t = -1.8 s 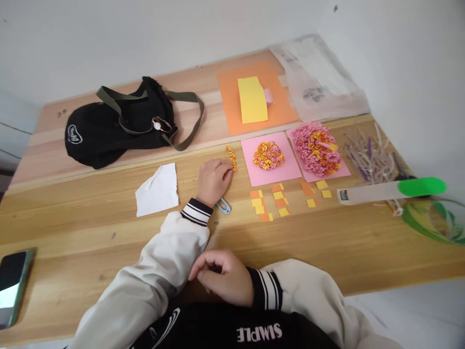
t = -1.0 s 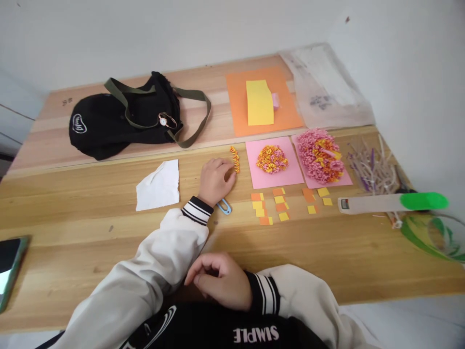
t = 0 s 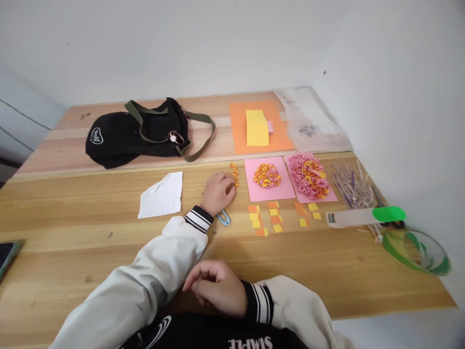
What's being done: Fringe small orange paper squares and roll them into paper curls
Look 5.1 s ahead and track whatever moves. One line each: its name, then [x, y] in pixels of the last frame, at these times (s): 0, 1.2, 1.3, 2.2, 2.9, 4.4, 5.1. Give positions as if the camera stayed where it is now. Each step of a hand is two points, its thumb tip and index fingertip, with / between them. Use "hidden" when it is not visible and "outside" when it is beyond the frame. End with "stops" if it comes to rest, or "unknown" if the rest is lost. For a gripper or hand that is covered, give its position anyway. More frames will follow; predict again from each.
left hand: [233, 187]/[235, 186] [234, 185]/[235, 187] [234, 185]/[235, 187] [235, 186]/[235, 188] [233, 186]/[234, 187] [234, 187]/[234, 187] [212, 179]/[218, 177]
right hand: [192, 291]/[183, 291] [192, 291]/[183, 291] [192, 291]/[183, 291] [192, 291]/[183, 292] [193, 292]/[184, 293] [191, 291]/[184, 293] [201, 272]/[194, 274]

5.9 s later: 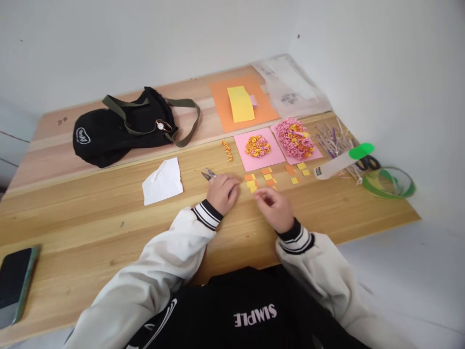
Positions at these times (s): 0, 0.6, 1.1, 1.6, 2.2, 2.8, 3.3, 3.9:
left hand: [235, 185]/[239, 185] [234, 185]/[238, 185] [234, 185]/[237, 185] [234, 185]/[237, 185] [233, 185]/[237, 186] [233, 185]/[237, 186] [233, 185]/[237, 186] [247, 201]/[251, 202]
right hand: [256, 198]/[253, 197] [293, 189]/[291, 185] [287, 178]/[291, 168] [278, 181]/[282, 170] [279, 184]/[283, 174] [303, 183]/[306, 173] [297, 182]/[300, 174] [262, 210]/[259, 190]

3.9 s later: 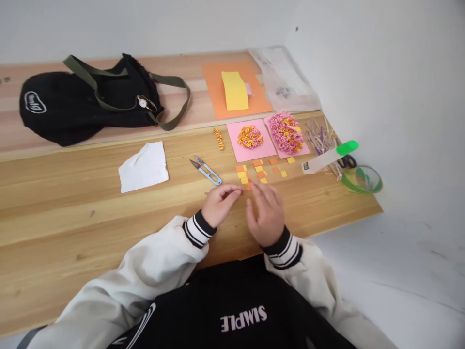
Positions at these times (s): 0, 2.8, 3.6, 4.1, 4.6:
blue thread snips: [206, 172] [184, 171] [174, 183] stops
left hand: [238, 191]/[242, 193] [168, 177]/[167, 183] [161, 175]/[160, 180] stops
right hand: [253, 200]/[251, 181] [179, 172]/[185, 184] [175, 175]/[182, 193] stops

